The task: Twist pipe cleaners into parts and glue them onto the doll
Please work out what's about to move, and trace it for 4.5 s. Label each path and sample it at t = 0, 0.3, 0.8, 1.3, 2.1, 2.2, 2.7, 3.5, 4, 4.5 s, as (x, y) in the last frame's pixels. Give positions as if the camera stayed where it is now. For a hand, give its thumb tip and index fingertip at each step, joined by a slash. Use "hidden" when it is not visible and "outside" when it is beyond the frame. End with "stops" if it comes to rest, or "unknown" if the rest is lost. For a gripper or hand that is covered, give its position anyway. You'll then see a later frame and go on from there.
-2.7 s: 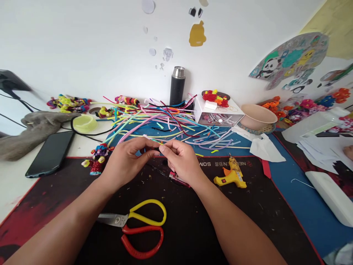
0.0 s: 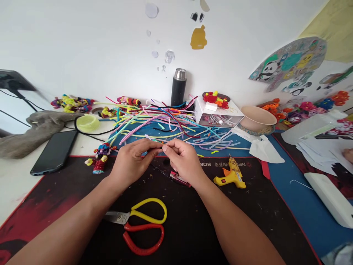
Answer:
left hand: (159, 149)/(164, 149) (160, 149)/(164, 147) (162, 148)/(163, 146) (161, 147)/(162, 147) (163, 146)/(162, 148) (158, 141)/(159, 144) (163, 149)/(161, 147) (161, 154)/(160, 158) (166, 160)/(168, 161) (160, 145)/(155, 150)
right hand: (159, 146)/(163, 152) (159, 145)/(164, 152) (159, 146)/(164, 153) (160, 146)/(163, 152) (161, 146)/(163, 151) (162, 145)/(164, 150) (160, 148)/(162, 152) (164, 140)/(166, 147) (165, 141)/(166, 147) (160, 145)/(161, 148)

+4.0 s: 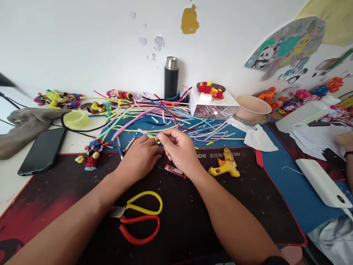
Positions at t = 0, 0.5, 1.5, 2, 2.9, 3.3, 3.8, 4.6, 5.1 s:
small black pipe cleaner piece: (157, 138) (152, 139) (149, 141) (152, 142) (152, 144) (151, 145) (150, 140) (151, 142) (152, 143)
left hand: (161, 154)/(163, 155) (152, 138)/(147, 143) (151, 137)/(148, 138) (153, 139)/(150, 139) (153, 142)/(149, 139) (154, 142)/(149, 140) (152, 138)/(147, 139) (153, 145)/(152, 141) (152, 145)/(151, 145)
right hand: (157, 133)/(158, 139) (152, 138)/(154, 141) (150, 143)/(153, 144) (152, 145)/(151, 142) (151, 148)/(149, 144) (151, 149)/(150, 147) (150, 144)/(152, 144) (152, 141)/(156, 147) (152, 141)/(155, 146)

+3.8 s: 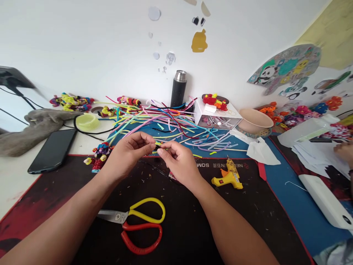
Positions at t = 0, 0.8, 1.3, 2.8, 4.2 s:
left hand: (160, 145)/(155, 145) (160, 152)/(159, 148) (159, 152)/(158, 152) (159, 151)/(160, 147) (160, 151)/(162, 148)

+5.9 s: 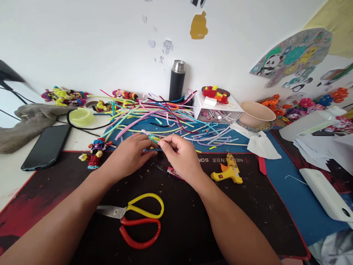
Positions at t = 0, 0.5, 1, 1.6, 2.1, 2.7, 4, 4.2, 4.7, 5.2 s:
small black pipe cleaner piece: (159, 142) (159, 141) (160, 141) (160, 141) (159, 141) (158, 143) (163, 150) (163, 151) (159, 149) (159, 145)
left hand: (156, 151)/(155, 150) (157, 154)/(157, 151) (154, 151)/(156, 153) (160, 155)/(159, 152) (160, 156)/(160, 150) (161, 155)/(160, 155) (156, 149)/(158, 149) (157, 152)/(159, 153) (155, 148)/(155, 151) (157, 142)/(157, 146)
right hand: (160, 142)/(159, 147) (160, 141)/(159, 146) (161, 140)/(161, 145) (161, 141)/(160, 145) (161, 141)/(159, 145) (160, 143)/(158, 147) (166, 151)/(167, 152) (166, 152)/(167, 153) (164, 150)/(164, 150) (163, 146)/(163, 149)

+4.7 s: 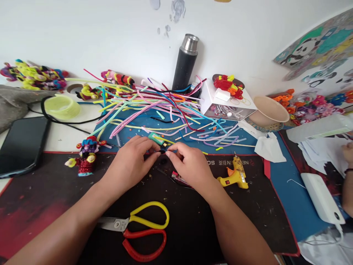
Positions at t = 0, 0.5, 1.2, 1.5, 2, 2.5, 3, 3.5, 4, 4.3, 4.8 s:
left hand: (159, 151)/(158, 154) (162, 148)/(162, 151) (166, 152)/(160, 157) (168, 153)/(159, 158) (166, 152)/(160, 157) (164, 150)/(161, 146) (163, 155)/(167, 150) (162, 154)/(162, 154) (160, 155)/(160, 156) (160, 155)/(159, 158) (160, 152)/(159, 154)

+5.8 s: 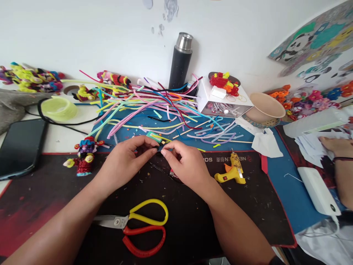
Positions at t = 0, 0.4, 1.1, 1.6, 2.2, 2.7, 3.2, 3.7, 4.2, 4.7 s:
left hand: (158, 148)/(157, 148) (157, 150)/(161, 142) (154, 141)/(147, 152) (161, 151)/(156, 156) (160, 150)/(157, 153) (162, 150)/(157, 154) (161, 150)/(157, 155) (158, 152)/(159, 157) (159, 151)/(155, 157) (160, 151)/(155, 159)

